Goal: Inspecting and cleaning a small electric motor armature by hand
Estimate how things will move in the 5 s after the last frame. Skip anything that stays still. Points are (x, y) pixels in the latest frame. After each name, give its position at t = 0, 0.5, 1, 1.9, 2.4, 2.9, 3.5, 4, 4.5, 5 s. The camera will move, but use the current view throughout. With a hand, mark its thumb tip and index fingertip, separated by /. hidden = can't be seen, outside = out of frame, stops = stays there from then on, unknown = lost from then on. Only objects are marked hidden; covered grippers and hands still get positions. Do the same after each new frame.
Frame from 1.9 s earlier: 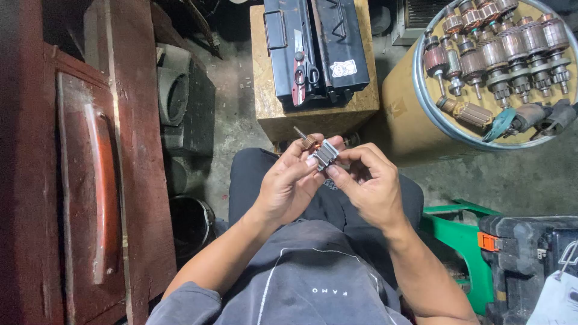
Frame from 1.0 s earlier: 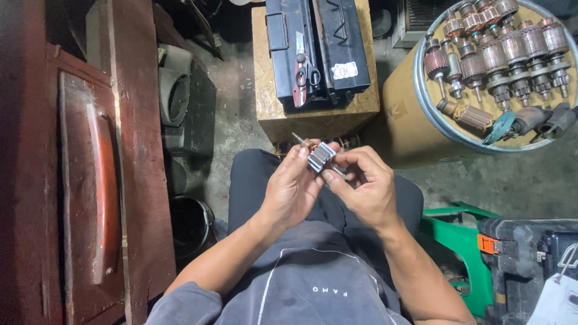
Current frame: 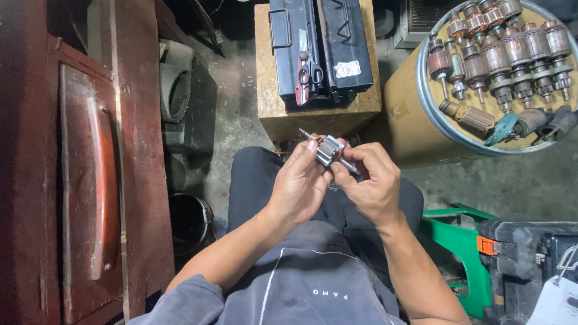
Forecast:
small motor armature with copper windings: (329, 151) (326, 151) (327, 151) (333, 147) (330, 148) (322, 151) (328, 158) (334, 154) (331, 163) (329, 170)
left hand: (312, 143)/(322, 140) (311, 141)/(325, 136) (312, 142)/(329, 132) (322, 150)/(326, 137) (323, 152)/(318, 144) (326, 152)/(315, 140) (334, 159)/(325, 148) (339, 155)/(330, 144) (334, 173)/(331, 139) (323, 181)/(328, 152)
right hand: (333, 163)/(344, 155) (345, 166)/(342, 157) (338, 172)/(336, 164) (350, 165)/(350, 156) (344, 165)/(344, 157) (340, 174)/(338, 170) (351, 161)/(347, 161) (358, 148)/(358, 148) (348, 150)/(349, 150) (352, 155)/(360, 159)

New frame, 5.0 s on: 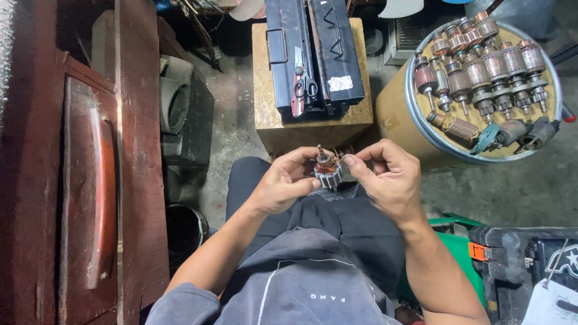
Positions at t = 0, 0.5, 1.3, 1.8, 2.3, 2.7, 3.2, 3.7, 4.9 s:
small motor armature with copper windings: (328, 172) (328, 174) (321, 159) (324, 155) (326, 153) (324, 154) (321, 149) (319, 147) (324, 155)
left hand: (322, 183)/(327, 155) (321, 183)/(328, 156) (311, 167)/(329, 142) (311, 166)/(329, 146) (313, 156)/(326, 145) (314, 155)/(324, 150) (309, 158)/(324, 140) (305, 156)/(324, 137) (317, 159)/(322, 148)
right hand: (349, 158)/(357, 161) (347, 162)/(358, 169) (342, 168)/(339, 162) (344, 172)/(339, 165) (343, 172)/(338, 166) (343, 171)/(338, 169) (343, 178)/(338, 171) (351, 171)/(345, 154) (343, 166)/(329, 159)

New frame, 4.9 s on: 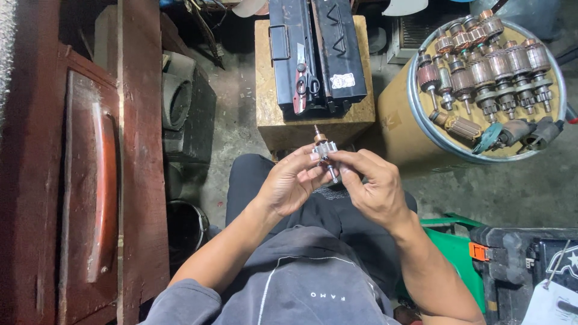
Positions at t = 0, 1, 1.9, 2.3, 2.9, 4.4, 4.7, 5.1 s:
small motor armature with copper windings: (325, 153) (319, 147) (325, 159) (325, 161) (327, 166) (331, 178) (323, 166) (322, 156)
left hand: (318, 157)/(324, 145) (312, 150)/(320, 141) (321, 157)/(325, 155) (326, 159)/(322, 155) (331, 172)/(327, 153) (325, 189)/(330, 159) (314, 175)/(326, 145) (312, 165)/(327, 144)
right hand: (344, 163)/(330, 157) (320, 194)/(329, 183) (343, 151)/(336, 154) (336, 151)/(335, 154) (338, 150)/(337, 149) (347, 162)/(351, 168) (345, 167)/(344, 169) (345, 172)/(338, 169)

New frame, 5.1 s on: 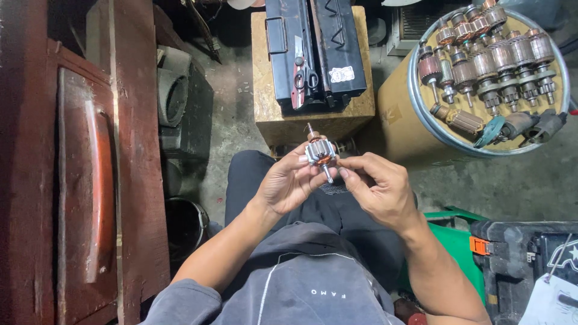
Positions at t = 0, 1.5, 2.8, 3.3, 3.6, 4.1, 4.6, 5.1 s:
small motor armature with copper windings: (320, 152) (323, 162) (330, 174) (327, 174) (322, 167) (319, 153) (321, 159) (323, 165)
left hand: (310, 162)/(325, 139) (328, 162)/(322, 156) (325, 186)/(330, 159) (324, 186)/(329, 158) (314, 175)/(324, 147) (309, 161)/(324, 142) (319, 157)/(321, 154) (327, 164)/(321, 160)
right hand: (343, 168)/(336, 165) (340, 154)/(339, 154) (351, 159)/(366, 171) (349, 161)/(362, 175) (346, 166)/(353, 175) (343, 172)/(335, 168) (346, 166)/(333, 169) (339, 160)/(338, 159)

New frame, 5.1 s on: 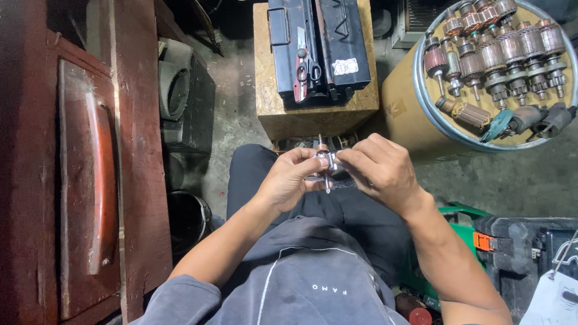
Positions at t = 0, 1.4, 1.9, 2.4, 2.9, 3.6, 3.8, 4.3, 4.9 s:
small motor armature with copper windings: (325, 162) (335, 171) (332, 171) (323, 161) (321, 150) (325, 160) (325, 161) (326, 167) (333, 171)
left hand: (330, 160)/(323, 156) (330, 180)/(334, 154) (328, 182)/(335, 152) (312, 168)/(326, 142) (310, 157)/(326, 136) (327, 159)/(324, 156) (327, 160)/(323, 157) (334, 174)/(326, 156) (327, 184)/(331, 157)
right hand: (342, 156)/(341, 156) (355, 155)/(361, 166) (351, 159)/(358, 167) (350, 166)/(350, 169) (344, 173)/(337, 170) (345, 164)/(338, 168) (341, 160)/(340, 162) (341, 155)/(342, 154) (352, 157)/(362, 164)

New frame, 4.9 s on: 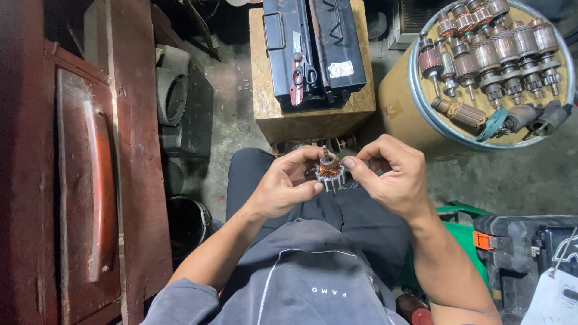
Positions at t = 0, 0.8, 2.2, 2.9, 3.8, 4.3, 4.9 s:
small motor armature with copper windings: (330, 172) (324, 172) (319, 161) (322, 169) (327, 172) (325, 172) (310, 152)
left hand: (323, 185)/(327, 158) (318, 183)/(324, 153) (323, 160)/(321, 155) (329, 170)/(324, 157) (323, 185)/(328, 158) (320, 186)/(324, 158) (301, 161)/(313, 135)
right hand: (348, 158)/(357, 164) (345, 162)/(348, 168) (335, 162)/(331, 161) (337, 155)/(336, 157) (348, 160)/(351, 161) (347, 164)/(350, 165) (340, 172)/(331, 168)

